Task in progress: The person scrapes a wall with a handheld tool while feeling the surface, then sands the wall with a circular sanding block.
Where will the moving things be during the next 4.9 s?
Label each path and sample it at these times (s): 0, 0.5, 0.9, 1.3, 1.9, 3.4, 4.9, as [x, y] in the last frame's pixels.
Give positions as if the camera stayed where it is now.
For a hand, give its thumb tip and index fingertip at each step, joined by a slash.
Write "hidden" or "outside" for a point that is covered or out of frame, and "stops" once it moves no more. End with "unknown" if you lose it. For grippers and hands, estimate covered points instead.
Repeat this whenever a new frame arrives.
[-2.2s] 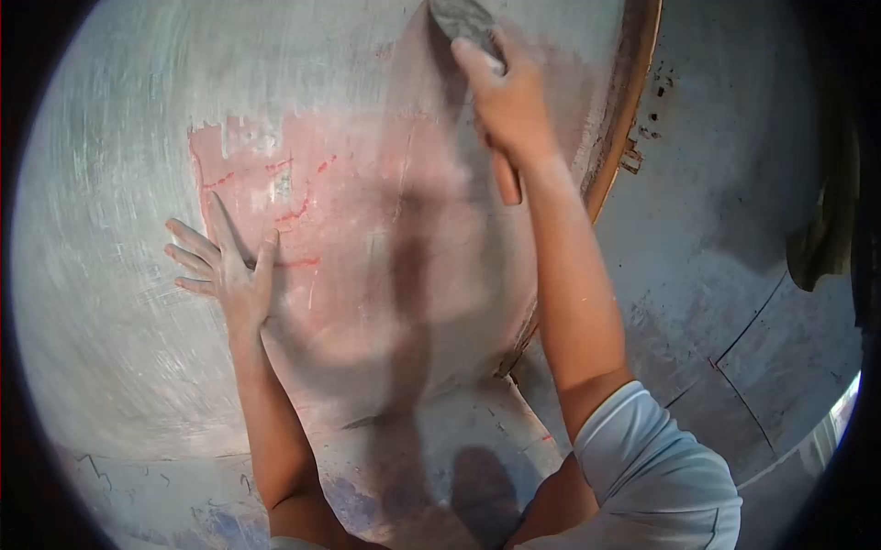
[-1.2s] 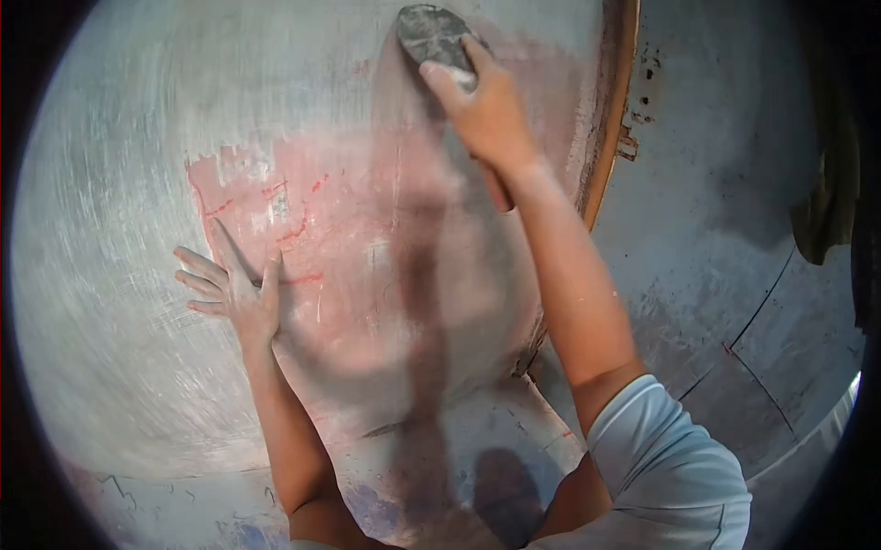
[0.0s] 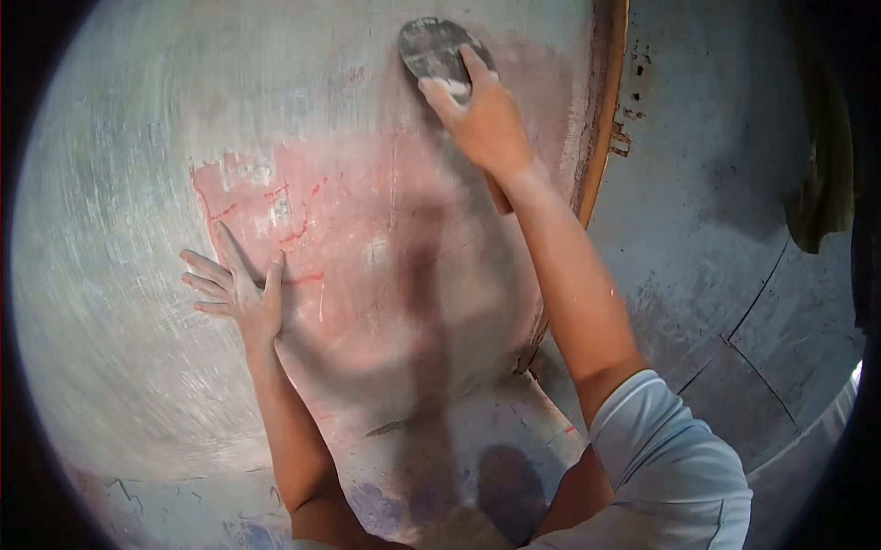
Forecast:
oval metal trowel with wooden handle: [442, 55] [441, 38] [450, 57] [438, 58] [425, 157] [441, 129] [445, 168]
right hand: [425, 81]/[474, 46] [424, 70]/[472, 34] [429, 88]/[474, 45] [422, 89]/[465, 48] [412, 207]/[452, 158] [457, 255]/[492, 208] [452, 252]/[490, 208]

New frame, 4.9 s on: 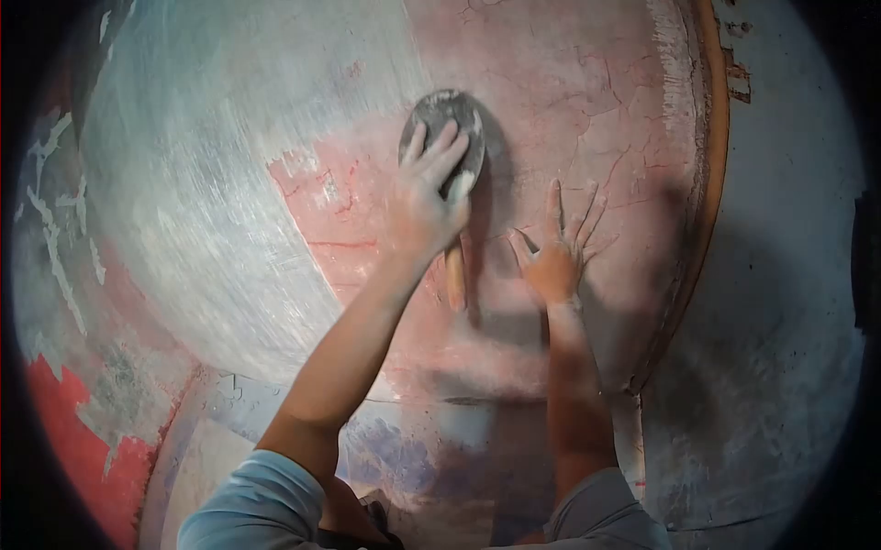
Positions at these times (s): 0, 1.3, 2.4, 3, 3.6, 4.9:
oval metal trowel with wooden handle: [443, 139] [436, 142] [435, 116] [432, 103] [425, 57] [415, 38]
left hand: [456, 169]/[464, 130] [458, 171]/[456, 131] [454, 145]/[454, 102] [453, 138]/[452, 95] [452, 90]/[446, 47] [443, 59]/[436, 28]

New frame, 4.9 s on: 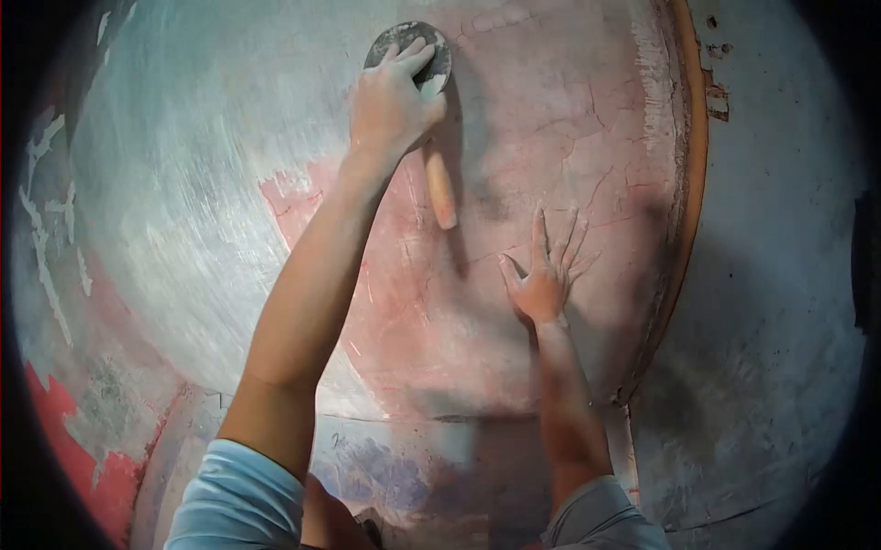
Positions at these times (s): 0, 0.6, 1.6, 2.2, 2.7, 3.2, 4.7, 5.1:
oval metal trowel with wooden handle: [410, 65] [414, 112] [405, 91] [425, 73] [416, 51] [409, 61] [419, 112] [418, 111]
left hand: [436, 86]/[430, 55] [435, 126]/[433, 90] [429, 112]/[427, 77] [444, 95]/[441, 62] [440, 78]/[436, 48] [432, 85]/[428, 54] [439, 115]/[440, 85] [440, 114]/[440, 81]

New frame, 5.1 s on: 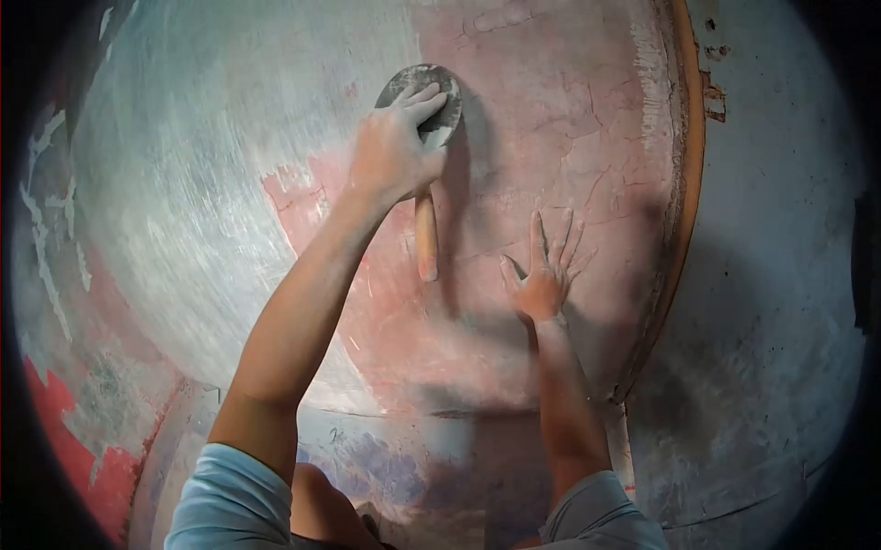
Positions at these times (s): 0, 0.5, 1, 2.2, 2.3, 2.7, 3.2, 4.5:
oval metal trowel with wooden handle: [420, 109] [433, 165] [435, 155] [448, 146] [435, 74] [441, 156] [442, 157] [430, 27]
left hand: [441, 112]/[442, 80] [449, 177]/[456, 144] [452, 169]/[459, 135] [464, 157]/[469, 125] [461, 89]/[458, 62] [457, 171]/[464, 135] [463, 174]/[468, 142] [441, 43]/[436, 18]

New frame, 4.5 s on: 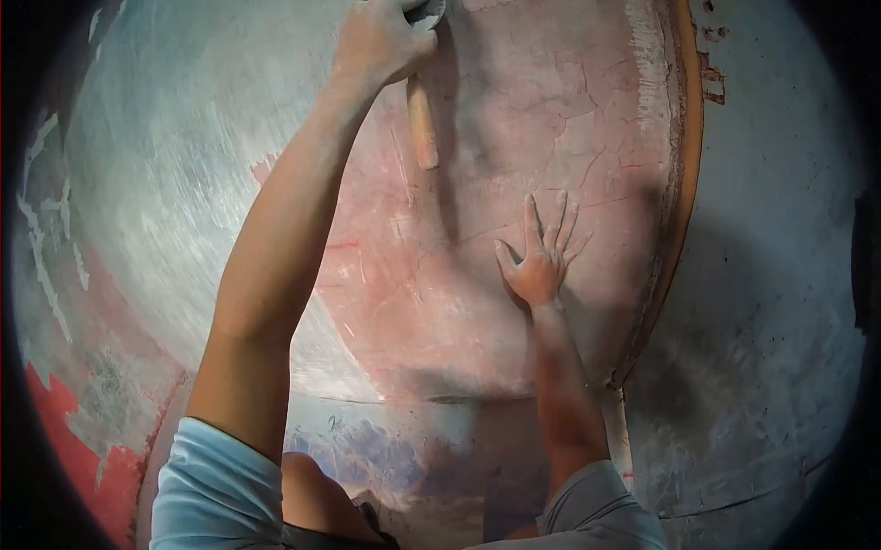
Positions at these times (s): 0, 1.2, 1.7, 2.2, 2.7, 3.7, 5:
oval metal trowel with wooden handle: [417, 8] [419, 128] [427, 134] [432, 123] [425, 109] [435, 124] [436, 90]
left hand: [428, 23]/outside [439, 142]/[440, 105] [451, 154]/[454, 116] [452, 143]/[455, 104] [443, 122]/[443, 85] [375, 242]/[351, 203] [340, 253]/[303, 217]

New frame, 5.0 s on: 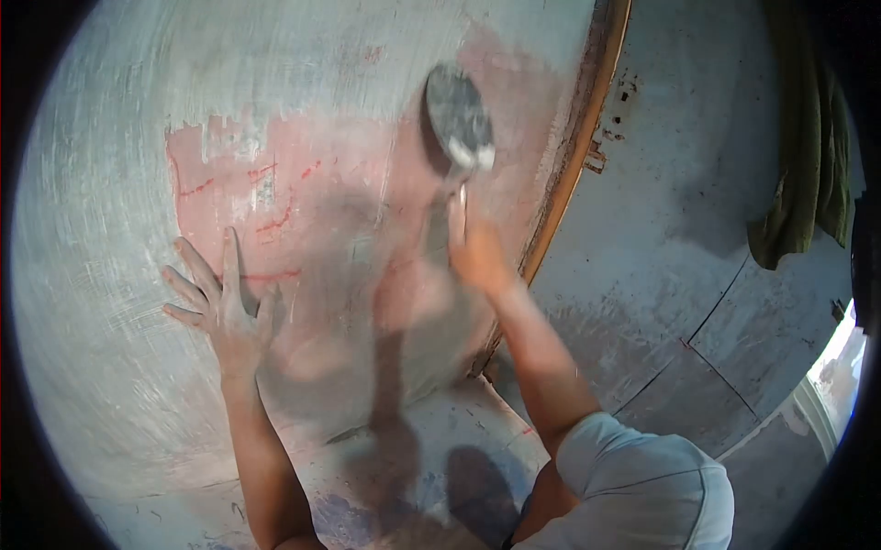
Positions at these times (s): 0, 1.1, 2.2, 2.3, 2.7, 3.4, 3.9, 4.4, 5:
oval metal trowel with wooden handle: [460, 121] [479, 71] [473, 53] [456, 93] [473, 72] [453, 111] [479, 83] [465, 171] [460, 174]
right hand: [451, 200]/[455, 183] [469, 162]/[461, 165] [454, 144]/[451, 146] [439, 188]/[437, 183] [451, 170]/[448, 174] [433, 195]/[436, 193] [467, 163]/[473, 143] [469, 248]/[498, 205] [458, 242]/[482, 197]

